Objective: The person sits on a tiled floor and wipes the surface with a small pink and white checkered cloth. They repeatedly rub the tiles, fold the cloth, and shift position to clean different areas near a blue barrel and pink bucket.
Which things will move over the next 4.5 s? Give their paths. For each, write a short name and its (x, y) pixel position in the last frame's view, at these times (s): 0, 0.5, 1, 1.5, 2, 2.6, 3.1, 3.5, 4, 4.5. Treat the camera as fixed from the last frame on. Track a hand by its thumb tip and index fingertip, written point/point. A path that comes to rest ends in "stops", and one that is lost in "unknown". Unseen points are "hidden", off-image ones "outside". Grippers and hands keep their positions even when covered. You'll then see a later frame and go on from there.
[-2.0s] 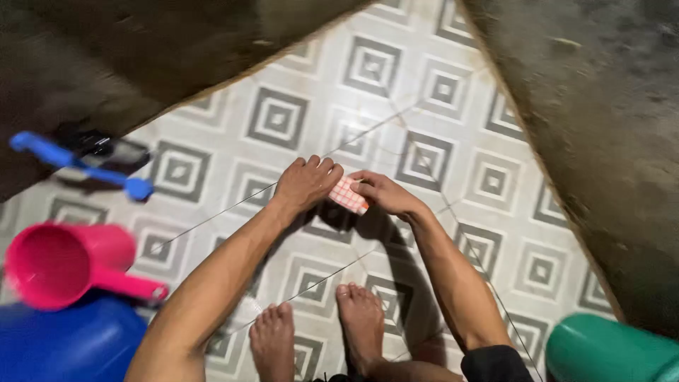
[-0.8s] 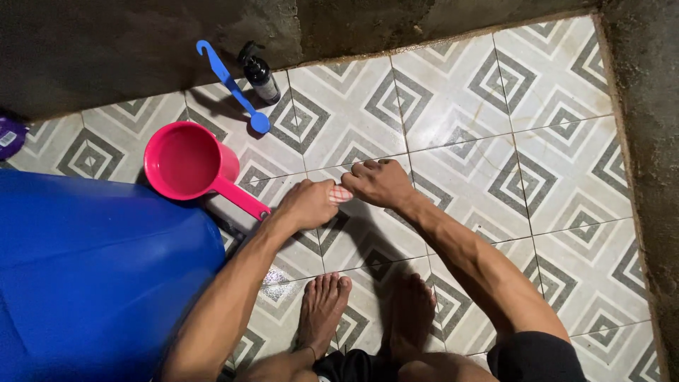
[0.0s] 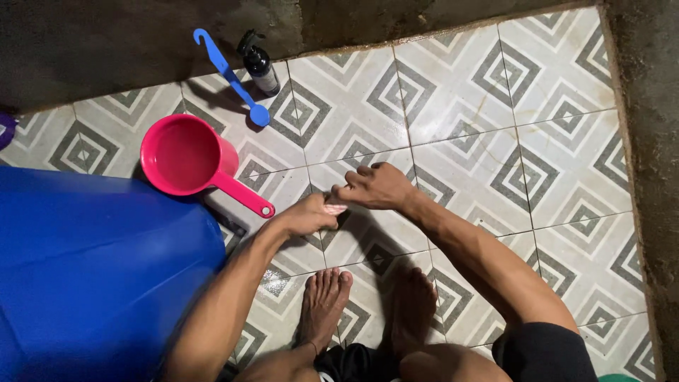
pink and white checkered cloth: (335, 208) (363, 168) (375, 189) (373, 190) (364, 201) (366, 198) (385, 191) (376, 185) (362, 182) (369, 190)
left hand: (331, 230)/(339, 219) (349, 189)/(363, 174) (370, 161)/(368, 159) (356, 183)/(352, 184) (362, 210)/(353, 208) (359, 210)/(352, 201) (376, 170)/(386, 167) (363, 158)/(360, 164) (354, 191)/(344, 182) (360, 206)/(358, 204)
right hand: (346, 188)/(348, 190) (362, 188)/(368, 188) (370, 213)/(388, 210) (372, 203)/(379, 196) (374, 194)/(376, 189) (378, 201)/(378, 191) (377, 217)/(384, 215) (365, 212)/(378, 200) (375, 176)/(380, 173) (377, 174)/(390, 177)

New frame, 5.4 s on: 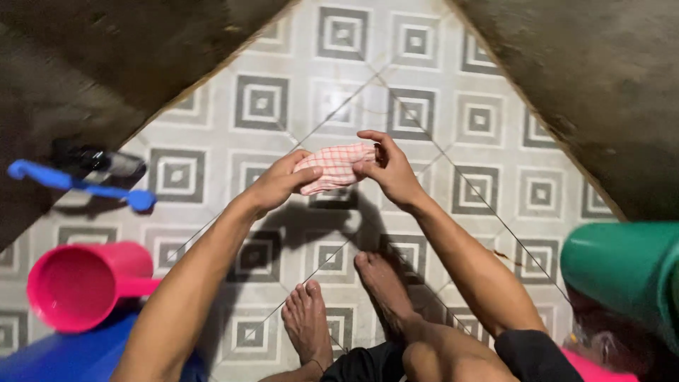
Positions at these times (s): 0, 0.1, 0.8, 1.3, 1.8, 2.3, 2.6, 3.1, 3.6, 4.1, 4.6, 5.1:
pink and white checkered cloth: (335, 168) (353, 166) (454, 222) (435, 243) (461, 242) (446, 237) (449, 241) (458, 257) (430, 259) (426, 256) (417, 235) (409, 196)
left hand: (318, 169)/(320, 164) (336, 170)/(335, 157) (455, 227)/(458, 209) (430, 244)/(428, 205) (428, 253)/(455, 243) (425, 258)/(429, 251) (424, 253)/(426, 249) (459, 227)/(459, 210) (431, 276)/(442, 241) (422, 247)/(428, 217) (403, 210)/(401, 203) (420, 199)/(422, 168)
right hand: (359, 168)/(363, 133) (375, 166)/(382, 135) (478, 234)/(490, 213) (440, 256)/(451, 245) (456, 250)/(476, 234) (441, 244)/(459, 226) (429, 270)/(439, 251) (471, 251)/(479, 238) (438, 261)/(451, 243) (431, 263)/(446, 244) (437, 235)/(436, 221) (419, 220)/(426, 200)

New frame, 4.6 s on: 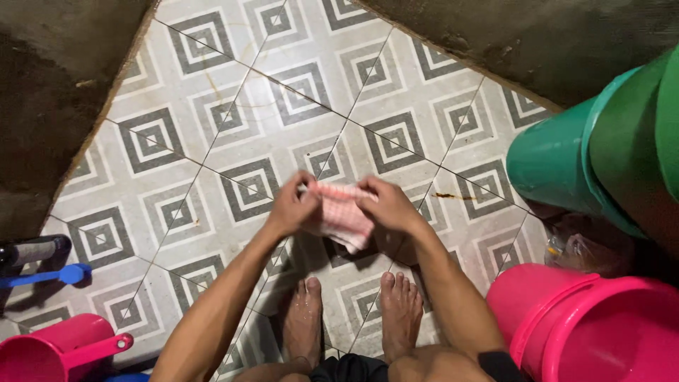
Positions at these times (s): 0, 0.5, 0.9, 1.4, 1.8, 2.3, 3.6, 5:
pink and white checkered cloth: (339, 212) (319, 177) (315, 176) (320, 186) (334, 172) (338, 144) (372, 166) (419, 196)
left hand: (317, 193)/(314, 186) (330, 176)/(320, 145) (339, 182)/(326, 151) (304, 188)/(300, 171) (316, 161)/(315, 137) (339, 157)/(339, 133) (376, 213)/(371, 194) (319, 203)/(319, 178)
right hand: (357, 205)/(356, 191) (340, 196)/(339, 174) (354, 195)/(357, 175) (330, 181)/(336, 163) (355, 162)/(361, 147) (346, 158)/(351, 133) (385, 168)/(375, 168) (409, 218)/(408, 196)

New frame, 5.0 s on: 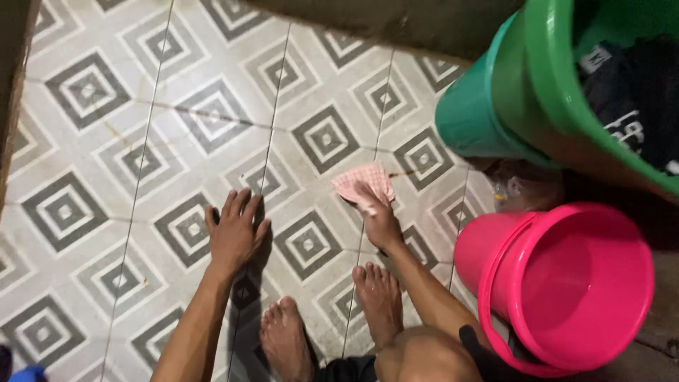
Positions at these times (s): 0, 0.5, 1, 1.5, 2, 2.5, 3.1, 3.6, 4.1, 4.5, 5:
pink and white checkered cloth: (364, 185) (367, 213) (403, 221) (376, 214) (386, 173) (424, 131) (430, 97) (445, 74) (409, 63) (433, 52) (407, 79)
right hand: (361, 208)/(354, 187) (363, 250)/(346, 220) (377, 236)/(385, 210) (379, 235)/(375, 211) (374, 204)/(363, 172) (401, 150)/(400, 128) (413, 112)/(426, 90) (450, 76)/(453, 68) (408, 77)/(405, 62) (412, 74)/(429, 44) (401, 97)/(419, 74)

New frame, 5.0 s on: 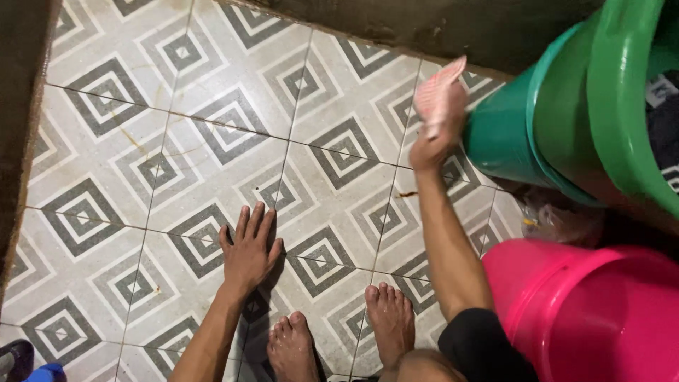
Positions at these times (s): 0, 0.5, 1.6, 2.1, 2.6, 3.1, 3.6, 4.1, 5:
pink and white checkered cloth: (438, 95) (429, 148) (482, 143) (466, 186) (500, 179) (448, 154) (504, 186) (477, 170) (448, 183)
right hand: (431, 116)/(452, 91) (436, 159)/(433, 151) (479, 148)/(481, 137) (496, 191)/(490, 190) (512, 175)/(509, 168) (466, 157)/(470, 154) (537, 177)/(533, 181) (477, 160)/(498, 178) (440, 184)/(454, 159)

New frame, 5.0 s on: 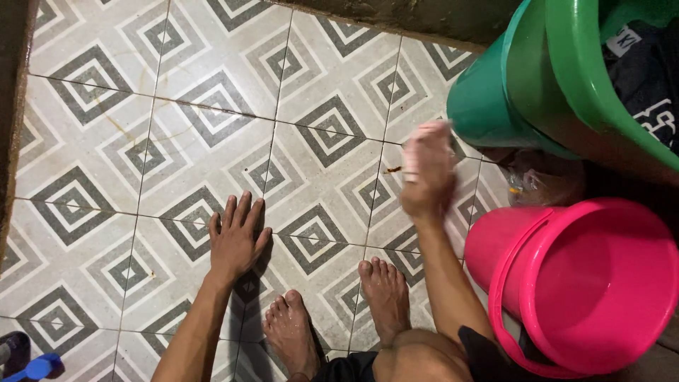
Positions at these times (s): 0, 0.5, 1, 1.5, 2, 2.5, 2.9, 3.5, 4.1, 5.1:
pink and white checkered cloth: (428, 149) (447, 134) (367, 160) (310, 212) (445, 149) (372, 172) (350, 220) (365, 226) (306, 222) (275, 212)
left hand: (269, 230)/(262, 201) (268, 230)/(262, 203) (290, 194)/(291, 181) (307, 192)/(299, 187) (286, 203)/(280, 195) (282, 209)/(277, 201) (281, 207)/(275, 199) (277, 213)/(274, 204) (277, 210)/(288, 192) (300, 227)/(281, 192)
right hand: (421, 151)/(432, 125) (451, 152)/(457, 135) (406, 140)/(379, 125) (318, 196)/(301, 183) (430, 164)/(443, 145) (376, 196)/(379, 172) (368, 231)/(365, 210) (356, 261)/(347, 239) (335, 199)/(316, 187) (320, 222)/(325, 198)

